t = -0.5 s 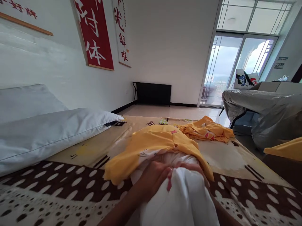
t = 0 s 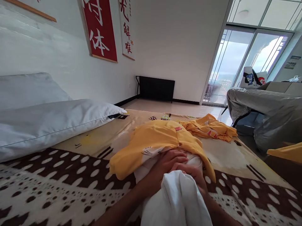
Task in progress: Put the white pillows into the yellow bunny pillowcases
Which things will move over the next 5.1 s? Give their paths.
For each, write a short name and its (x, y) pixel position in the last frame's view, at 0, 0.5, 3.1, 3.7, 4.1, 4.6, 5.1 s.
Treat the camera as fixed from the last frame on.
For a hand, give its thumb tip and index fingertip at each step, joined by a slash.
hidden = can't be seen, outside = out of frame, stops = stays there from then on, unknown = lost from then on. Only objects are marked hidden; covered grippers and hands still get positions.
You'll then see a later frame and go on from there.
white pillow: (172, 185) (170, 186) (175, 177) (165, 167) (164, 170) (179, 168) (177, 160)
yellow bunny pillowcase: (160, 138) (160, 138) (165, 136) (165, 135) (164, 137) (166, 133) (170, 130)
left hand: (180, 167)/(188, 167) (179, 167)/(170, 176) (169, 155)/(170, 152) (157, 148)/(154, 148) (162, 149)/(155, 155) (179, 159)/(180, 155) (166, 145)/(163, 140)

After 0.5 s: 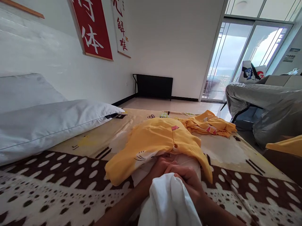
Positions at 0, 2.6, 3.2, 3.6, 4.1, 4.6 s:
white pillow: (168, 185) (173, 176) (163, 166) (162, 169) (178, 166) (176, 158)
yellow bunny pillowcase: (158, 138) (162, 134) (162, 134) (160, 135) (163, 131) (167, 128)
left hand: (177, 166)/(169, 175) (167, 153)/(168, 150) (154, 147)/(150, 147) (159, 148)/(152, 154) (177, 158)/(178, 153) (164, 143)/(161, 138)

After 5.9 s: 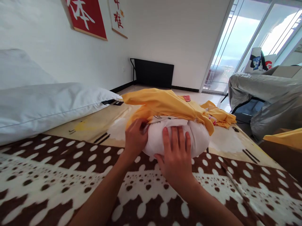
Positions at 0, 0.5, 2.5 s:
white pillow: (168, 133) (168, 138) (178, 159)
left hand: (148, 125)/(148, 123) (141, 127)/(143, 124) unknown
right hand: (156, 152)/(165, 129) (149, 160)/(154, 138) (147, 171)/(146, 170)

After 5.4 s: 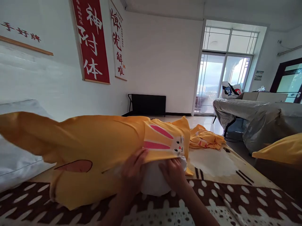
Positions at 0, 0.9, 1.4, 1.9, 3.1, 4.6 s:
white pillow: (154, 178) (182, 166) (165, 179) (175, 183) (159, 183) (128, 166)
yellow bunny pillowcase: (118, 154) (118, 160) (116, 156) (119, 162) (133, 146) (136, 137)
left hand: (141, 160)/(148, 150) (164, 178)/(166, 183) (150, 172)/(157, 168) (162, 178)/(160, 187) (146, 161)/(149, 160) (156, 165)/(157, 167)

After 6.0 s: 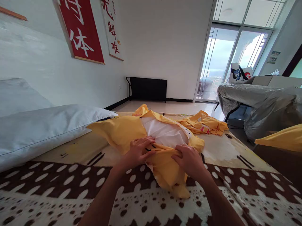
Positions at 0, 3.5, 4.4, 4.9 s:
white pillow: (163, 133) (161, 152) (156, 157) (162, 137)
yellow bunny pillowcase: (153, 151) (150, 137) (153, 131) (168, 132)
left hand: (155, 151)/(156, 145) (123, 146)/(130, 142) (216, 181)/(223, 157) (209, 146)/(208, 144)
right hand: (173, 156)/(175, 157) (211, 150)/(208, 149) (225, 141)/(224, 148) (218, 148)/(220, 153)

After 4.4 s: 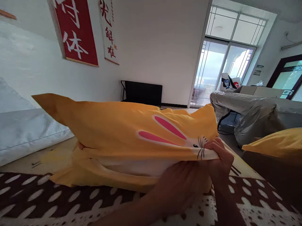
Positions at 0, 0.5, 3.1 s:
white pillow: (137, 166) (147, 144) hidden
yellow bunny pillowcase: (137, 138) (154, 139) hidden
left hand: (198, 193)/(206, 166) (195, 154)/(195, 151) unknown
right hand: (207, 149)/(206, 156) (201, 156)/(202, 161) unknown

